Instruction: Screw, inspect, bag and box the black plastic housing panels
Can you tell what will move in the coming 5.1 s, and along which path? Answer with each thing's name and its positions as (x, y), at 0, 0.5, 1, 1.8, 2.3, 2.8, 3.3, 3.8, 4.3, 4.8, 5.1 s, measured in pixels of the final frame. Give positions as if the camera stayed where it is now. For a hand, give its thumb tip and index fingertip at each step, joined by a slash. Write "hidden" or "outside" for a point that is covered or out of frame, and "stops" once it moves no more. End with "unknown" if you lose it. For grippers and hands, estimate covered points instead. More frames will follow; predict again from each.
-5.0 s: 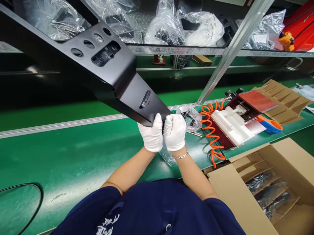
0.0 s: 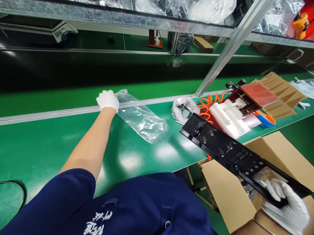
black plastic housing panel: (238, 159) (217, 147) (189, 134) (186, 140) (192, 145) (193, 146) (195, 147) (191, 146) (181, 143) (178, 141) (163, 136)
clear plastic bag: (140, 119) (114, 102) (119, 106) (121, 107) (119, 110) (115, 109) (116, 108) (118, 107) (138, 114) (134, 123) (136, 128)
left hand: (127, 96)/(123, 100) (146, 119)/(141, 116) (142, 116)/(142, 122) (147, 123)/(142, 129) (147, 131)/(144, 139) (148, 134)/(144, 143) (147, 134)/(144, 145) (145, 136)/(144, 143) (141, 134)/(141, 138) (157, 140)/(151, 148) (172, 144)/(164, 153)
right hand: (276, 183)/(287, 198) (252, 164)/(258, 179) (217, 146)/(221, 156) (212, 149)/(216, 148) (223, 154)/(230, 161) (227, 157)/(237, 167) (232, 159)/(238, 164) (231, 159)/(235, 158) (231, 157)/(231, 156) (213, 152)/(213, 143) (188, 143)/(190, 136)

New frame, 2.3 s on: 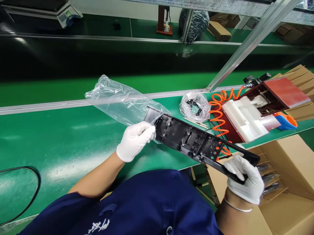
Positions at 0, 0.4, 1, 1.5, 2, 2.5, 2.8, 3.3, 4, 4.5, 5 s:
black plastic housing panel: (201, 146) (202, 146) (204, 147) (200, 146) (190, 143) (187, 141) (170, 134) (160, 123) (147, 124) (148, 122) (146, 121)
clear plastic bag: (125, 104) (120, 103) (121, 102) (120, 100) (132, 107) (135, 118) (142, 123) (152, 119) (147, 124) (148, 122) (147, 121)
left hand: (155, 128)/(151, 137) (156, 132)/(151, 141) (154, 132)/(151, 143) (153, 133)/(151, 141) (149, 132)/(148, 136) (165, 138)/(158, 146) (180, 143)/(171, 152) (181, 145)/(175, 154) (168, 153)/(164, 158) (127, 115)/(131, 112) (147, 142)/(154, 136)
right hand: (238, 159)/(244, 168) (243, 163)/(253, 174) (249, 166)/(255, 171) (248, 166)/(252, 166) (248, 165)/(248, 163) (227, 156)/(226, 146) (198, 144)/(200, 135) (187, 132)/(186, 130) (179, 130)/(180, 136) (175, 124)/(174, 123) (175, 126)/(175, 125)

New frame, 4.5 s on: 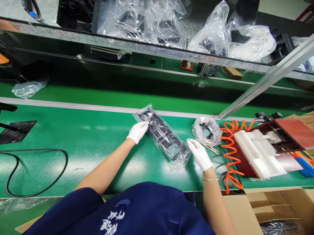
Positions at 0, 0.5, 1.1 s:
black plastic housing panel: (162, 135) (161, 133) (154, 130)
clear plastic bag: (162, 135) (161, 133) (154, 130)
left hand: (147, 125)/(150, 123) (158, 153)/(165, 149) (145, 122)/(153, 125)

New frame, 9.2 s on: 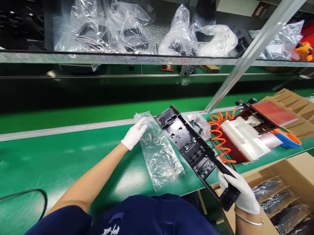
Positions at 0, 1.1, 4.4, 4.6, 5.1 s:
black plastic housing panel: (196, 153) (187, 158) (155, 155) stops
clear plastic bag: (158, 153) (152, 161) stops
left hand: (147, 126)/(148, 119) (131, 139)/(142, 126) (100, 129)/(95, 121) outside unknown
right hand: (222, 171)/(217, 172) (239, 164)/(229, 163) unknown

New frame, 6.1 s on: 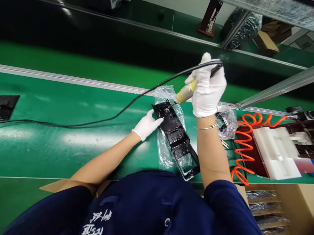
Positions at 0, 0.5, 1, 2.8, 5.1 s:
black plastic housing panel: (176, 137) (174, 131) (173, 127) (174, 128) (168, 126)
corded soldering iron with yellowish handle: (189, 90) (177, 81) (169, 89) hidden hidden
left hand: (162, 119)/(155, 113) (163, 104)/(158, 96) (165, 100)/(161, 94) (161, 103)/(161, 97) (158, 102)/(160, 96)
right hand: (203, 57)/(190, 61) (209, 55)/(191, 58) (202, 65)/(185, 73) unknown

